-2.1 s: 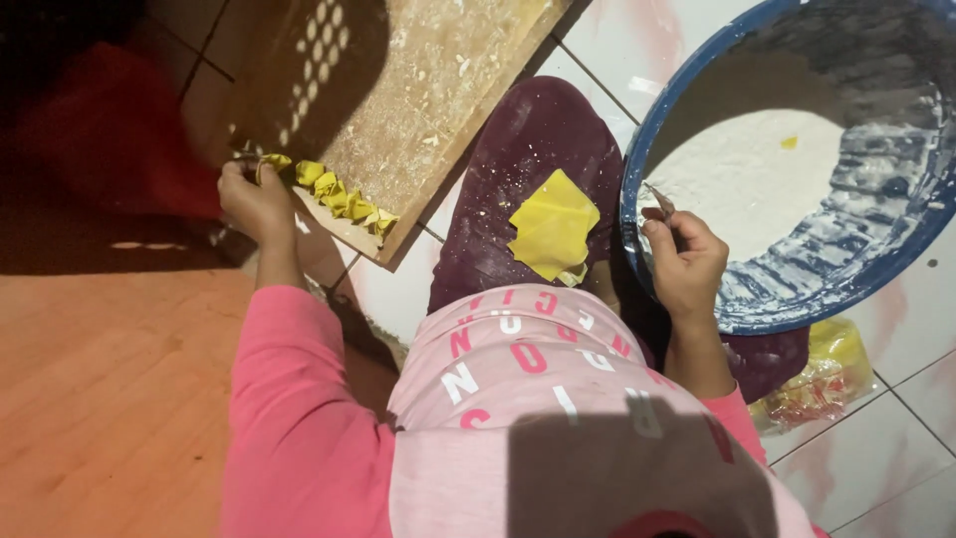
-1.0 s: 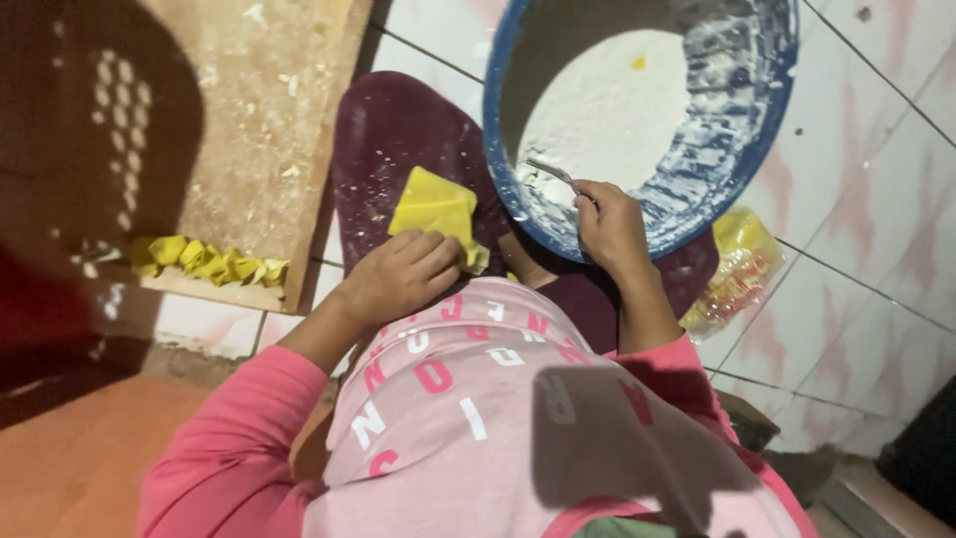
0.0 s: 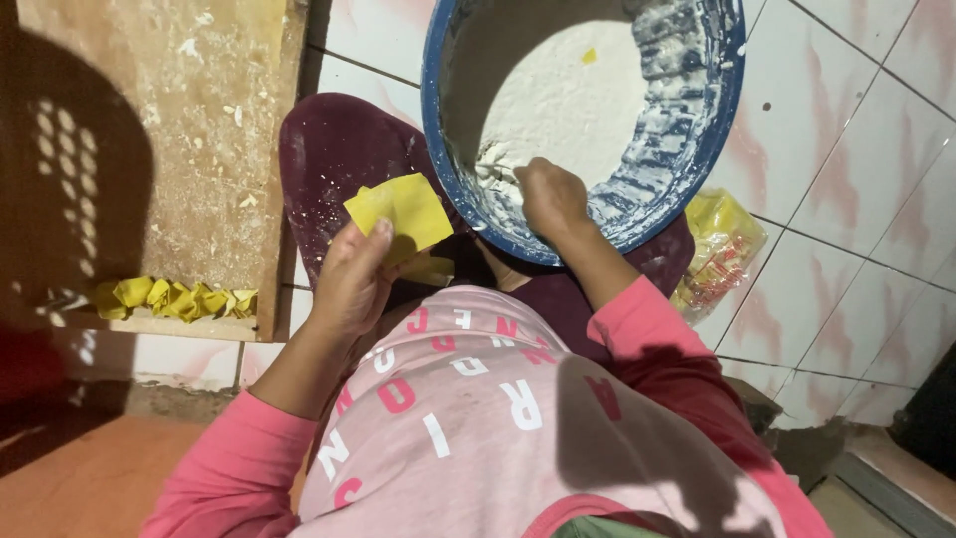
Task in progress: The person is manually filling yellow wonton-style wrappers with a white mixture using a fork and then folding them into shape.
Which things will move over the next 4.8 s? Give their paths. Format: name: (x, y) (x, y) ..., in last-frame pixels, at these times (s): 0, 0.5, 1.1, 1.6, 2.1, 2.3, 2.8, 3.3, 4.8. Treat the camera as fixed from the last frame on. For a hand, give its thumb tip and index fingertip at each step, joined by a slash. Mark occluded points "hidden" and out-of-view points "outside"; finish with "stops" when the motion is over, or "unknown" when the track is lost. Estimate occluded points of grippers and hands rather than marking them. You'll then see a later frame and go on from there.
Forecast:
metal fork: (505, 172) (503, 188) (462, 192) (508, 235) (481, 235) (502, 212) (474, 255) (459, 250) (463, 200)
yellow wonton wrapper: (400, 217) (398, 212) (440, 185) (443, 209) (443, 249) (448, 231) (449, 231) (445, 233) (278, 239)
left hand: (386, 229)/(399, 212) (360, 227)/(382, 219) (400, 180)/(429, 170) (403, 182)/(441, 182) (437, 206)/(472, 204) (424, 226)/(453, 202) (460, 234)/(462, 212) (449, 237)/(454, 217) (289, 230)/(275, 219)
right hand: (518, 183)/(519, 183) (514, 191)/(506, 186) (490, 210)/(488, 195) (484, 224)/(485, 197) (458, 220)/(453, 214) (471, 220)/(479, 217) (463, 231)/(453, 229) (471, 235)/(455, 233) (465, 215)/(468, 192)

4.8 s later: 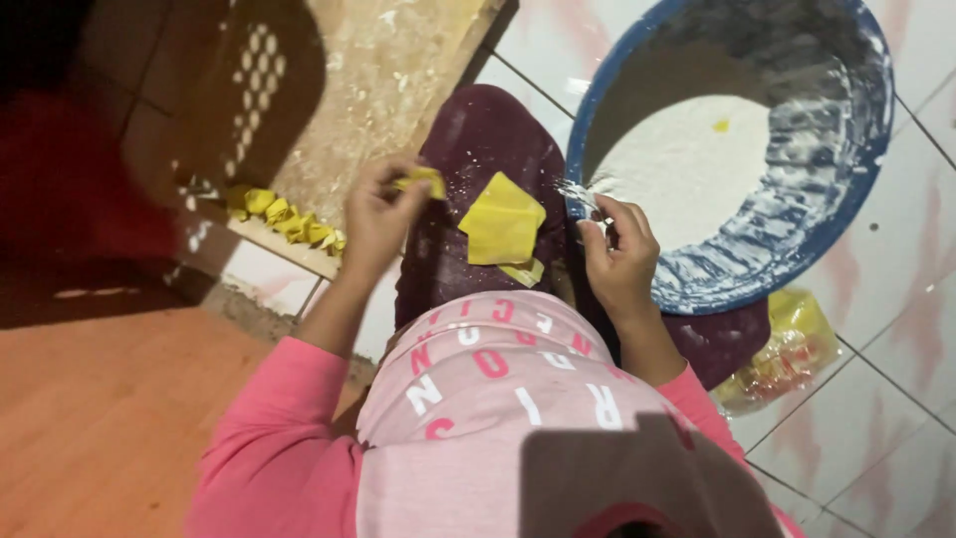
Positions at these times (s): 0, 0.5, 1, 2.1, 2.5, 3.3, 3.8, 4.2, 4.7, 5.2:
metal fork: (589, 202) (570, 193) (569, 195) (571, 201) (565, 197) (585, 200) (617, 198) (615, 207) (541, 244) (526, 241)
floury wooden tray: (344, 97) (344, 97) (332, 95) (410, 74) (417, 62) (396, 59) stops
yellow wonton wrapper: (420, 182) (333, 221) (387, 209) stops
yellow wonton wrapper: (502, 223) (502, 223) (502, 223) (502, 223) (502, 223) (502, 223) (497, 220) (502, 229) (498, 244) (500, 247)
left hand: (426, 180)/(419, 166) (331, 221)/(320, 224) (366, 224)/(349, 202) (423, 199)/(447, 162) (423, 197)/(445, 163) (447, 233)/(464, 209) (520, 277)/(530, 261) (506, 253)/(512, 241) (500, 248)/(503, 244) (512, 262)/(515, 256)
right hand: (586, 215)/(596, 196) (570, 210)/(578, 193) (570, 211)/(579, 192) (570, 214)/(580, 200) (566, 210)/(577, 200) (584, 216)/(589, 204) (624, 218)/(626, 204) (611, 232)/(612, 219) (531, 261)/(528, 261) (512, 266)/(517, 268)

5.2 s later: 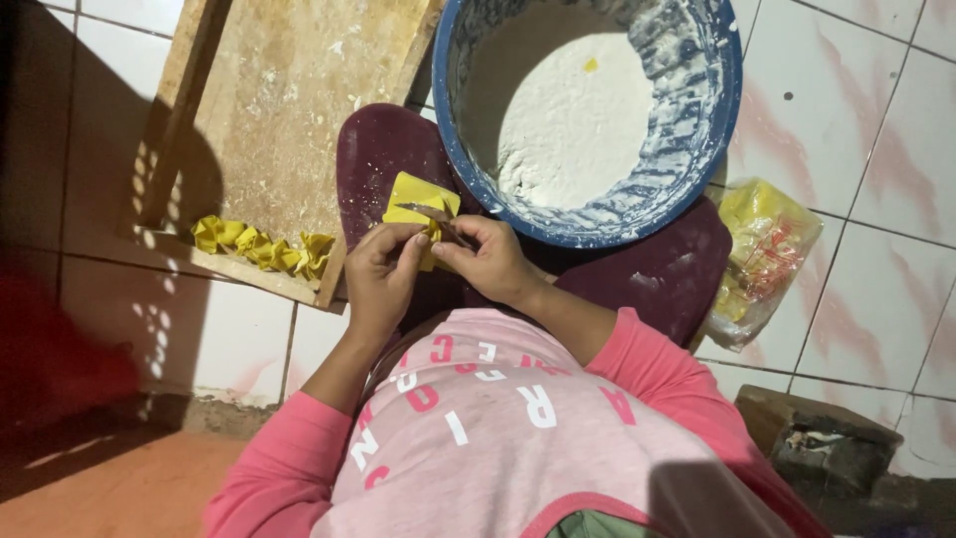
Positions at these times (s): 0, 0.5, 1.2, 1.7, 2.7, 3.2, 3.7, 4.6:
metal fork: (438, 217) (444, 212) (442, 213) (456, 211) (451, 197) (459, 197) (496, 229) (547, 252)
yellow wonton wrapper: (426, 239) (421, 239) (427, 247) (428, 237) (430, 234) (422, 224) stops
left hand: (424, 235)/(425, 229) (403, 229)/(403, 227) (431, 247)/(428, 242) (413, 244)/(416, 238) (373, 234)/(384, 230) (398, 243)/(394, 236) (498, 280)/(508, 281) (521, 286)/(534, 280)
right hand: (435, 246)/(441, 246) (435, 244)/(440, 246) (434, 240)/(437, 246) (443, 229)/(444, 237) (437, 242)/(445, 237) (449, 231)/(463, 219) (485, 237)/(480, 237) (534, 275)/(536, 241)

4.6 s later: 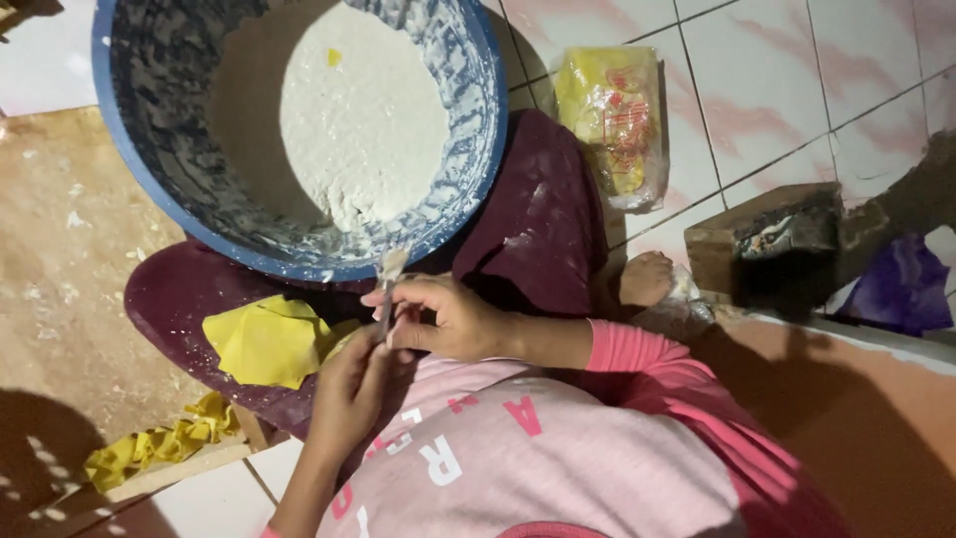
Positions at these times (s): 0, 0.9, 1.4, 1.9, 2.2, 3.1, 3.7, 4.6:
metal fork: (388, 299) (667, 175) (658, 167) (636, 166) (633, 153) hidden hidden hidden
dark box with mosquito coil: (769, 244) (781, 229) (733, 165) (722, 157) (739, 137) outside outside outside
left hand: (386, 348)/(400, 327) (636, 227)/(648, 230) (632, 222)/(650, 213) (623, 217)/(632, 212) (638, 199)/(630, 209) (169, 285)/(129, 303) outside outside
right hand: (386, 335)/(366, 302) (724, 235)/(740, 245) (661, 190)/(670, 189) (660, 187)/(641, 197) (683, 190)/(675, 201) (180, 295)/(247, 283) (201, 326)/(192, 301) (201, 306)/(193, 291)

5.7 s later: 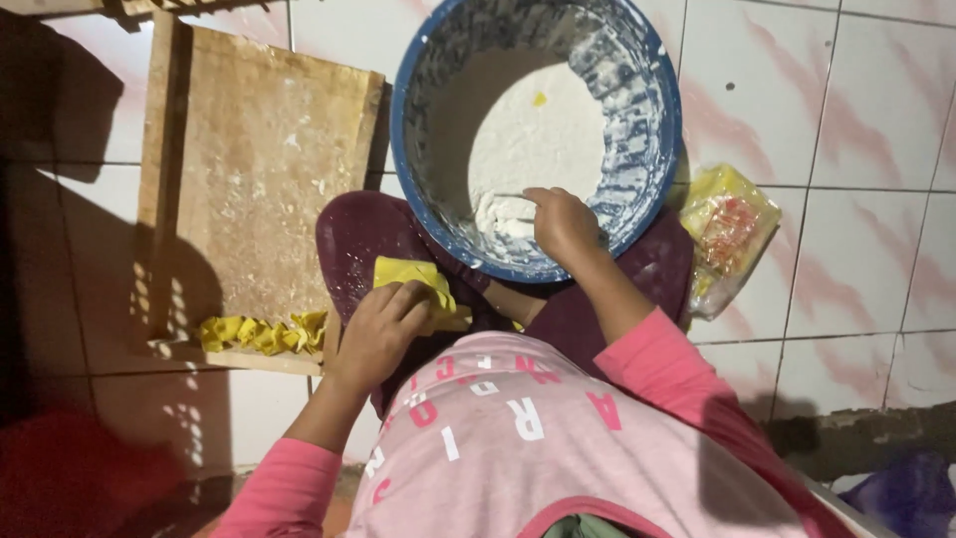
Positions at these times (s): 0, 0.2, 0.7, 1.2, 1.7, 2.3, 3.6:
metal fork: (515, 202) (514, 208) (488, 211) (486, 218) (495, 224) (462, 229) (480, 251)
yellow wonton wrapper: (411, 287) (411, 287) (415, 288) (402, 263) (404, 252) (443, 232) (455, 259)
left hand: (430, 318)/(427, 305) (432, 322)/(430, 313) (396, 278)/(405, 276) (392, 287)/(388, 271) (375, 238)/(400, 257) (403, 214)/(430, 215) (448, 255)/(459, 236)
right hand: (541, 204)/(526, 195) (534, 212)/(524, 208) (507, 219)/(503, 221) (508, 220)/(505, 226) (512, 234)/(516, 231) (483, 233)/(474, 220) (464, 255)/(460, 239)

